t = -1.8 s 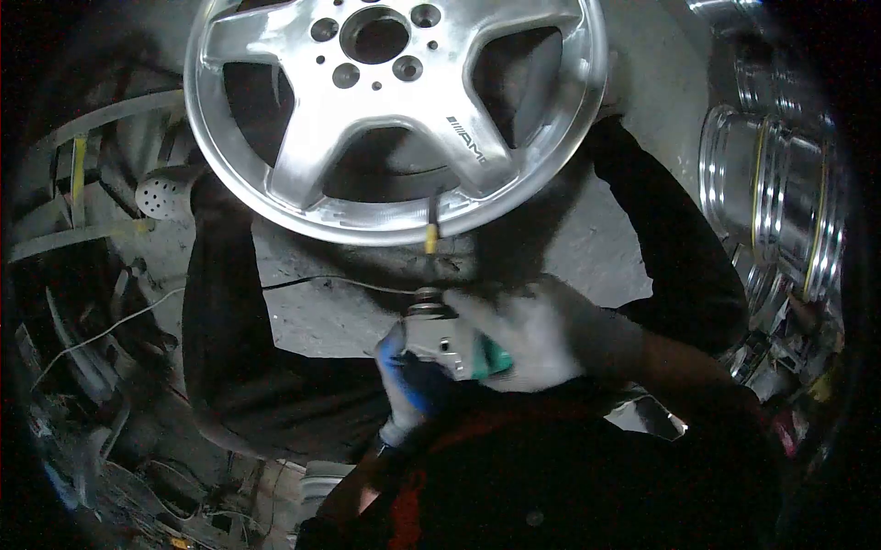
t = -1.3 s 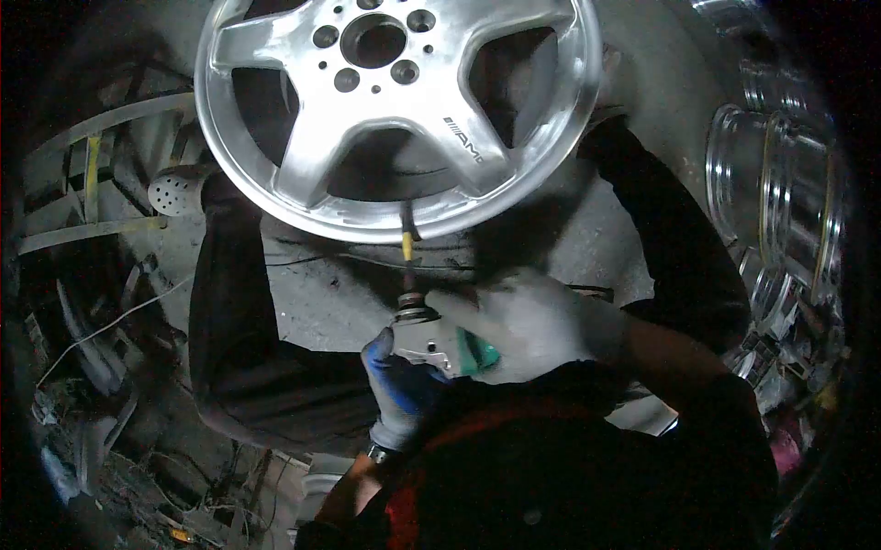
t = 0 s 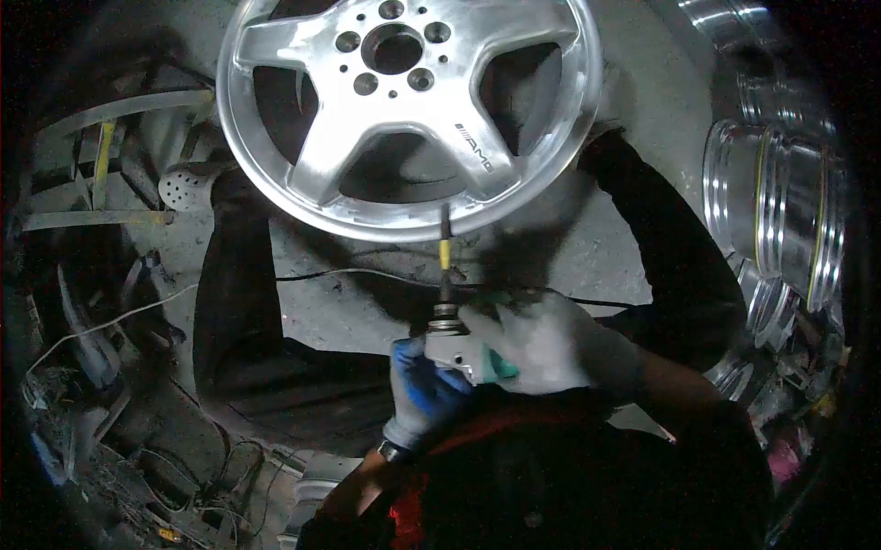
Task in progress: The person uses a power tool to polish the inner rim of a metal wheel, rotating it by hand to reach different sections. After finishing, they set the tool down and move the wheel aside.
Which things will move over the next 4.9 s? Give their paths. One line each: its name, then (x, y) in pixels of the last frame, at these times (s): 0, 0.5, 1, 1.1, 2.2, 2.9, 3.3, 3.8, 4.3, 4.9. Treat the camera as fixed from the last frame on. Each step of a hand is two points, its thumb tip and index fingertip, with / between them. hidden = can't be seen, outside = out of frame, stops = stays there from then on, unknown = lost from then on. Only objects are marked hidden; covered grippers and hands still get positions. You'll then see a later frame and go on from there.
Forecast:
green and silver angle grinder with polishing bit: (486, 360) (473, 364) (479, 363) (483, 363) (462, 359) (463, 353) (432, 349) (446, 350) (477, 343) (440, 344)
left hand: (415, 331)/(450, 319) (403, 331)/(441, 316) (403, 329)/(437, 315) (407, 329)/(442, 316) (384, 326)/(426, 310) (388, 317)/(429, 303) (347, 321)/(385, 301) (367, 322)/(408, 306) (393, 307)/(433, 292) (360, 310)/(396, 291)
right hand: (506, 372)/(476, 305) (493, 373)/(462, 308) (495, 379)/(467, 307) (498, 379)/(470, 307) (480, 379)/(452, 303) (469, 378)/(447, 287) (445, 372)/(416, 285) (458, 369)/(433, 285) (474, 369)/(451, 272) (452, 370)/(433, 279)

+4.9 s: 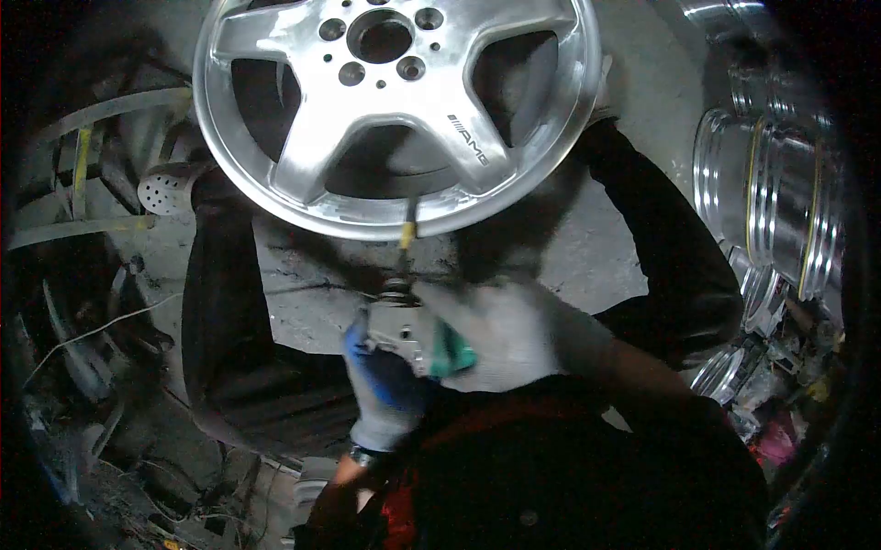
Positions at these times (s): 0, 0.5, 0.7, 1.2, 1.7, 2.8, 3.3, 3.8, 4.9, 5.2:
green and silver angle grinder with polishing bit: (439, 348) (373, 361) (426, 358) (388, 356) (425, 369) (412, 371) (367, 381) (560, 339) (141, 421) (114, 270)
left hand: (354, 316)/(391, 294) (302, 332)/(334, 308) (346, 332)/(383, 307) (308, 333)/(339, 306) (365, 337)/(393, 317) (340, 344)/(375, 324) (282, 375)/(312, 341) (550, 440)/(539, 372) (269, 421)/(228, 397) (179, 272)/(158, 274)
right hand: (453, 374)/(430, 281) (398, 374)/(369, 297) (448, 374)/(424, 296) (402, 375)/(372, 290) (442, 375)/(412, 312) (421, 383)/(389, 308) (381, 388)/(341, 319) (546, 360)/(544, 263) (453, 416)/(457, 347) (425, 392)/(421, 329)

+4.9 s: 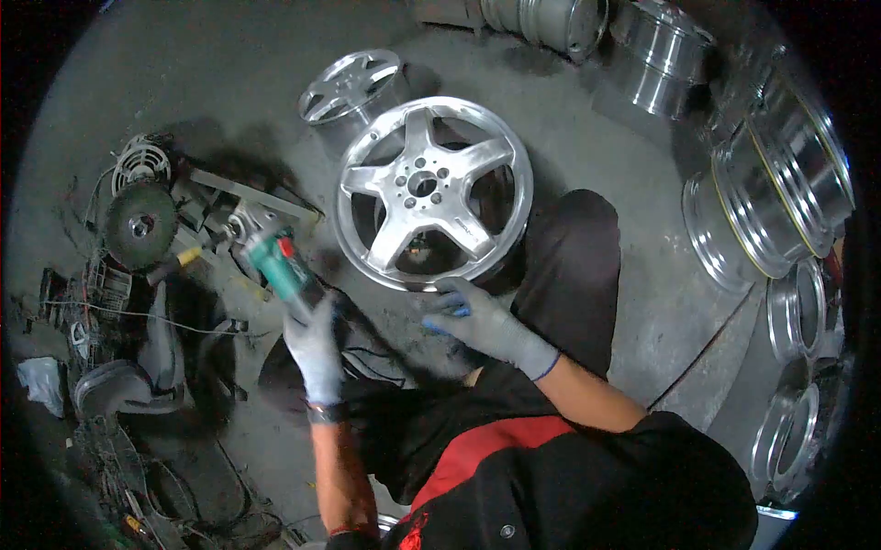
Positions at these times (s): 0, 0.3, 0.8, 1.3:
green and silver angle grinder with polishing bit: (275, 258) (273, 248) (331, 277) (343, 286)
left hand: (330, 296)/(315, 288) (308, 265)/(293, 268) (354, 288)/(343, 298) (362, 296)/(350, 308)
right hand: (426, 322)/(432, 283) (420, 334)/(427, 307) (409, 343)/(416, 324) (411, 328)/(417, 322)

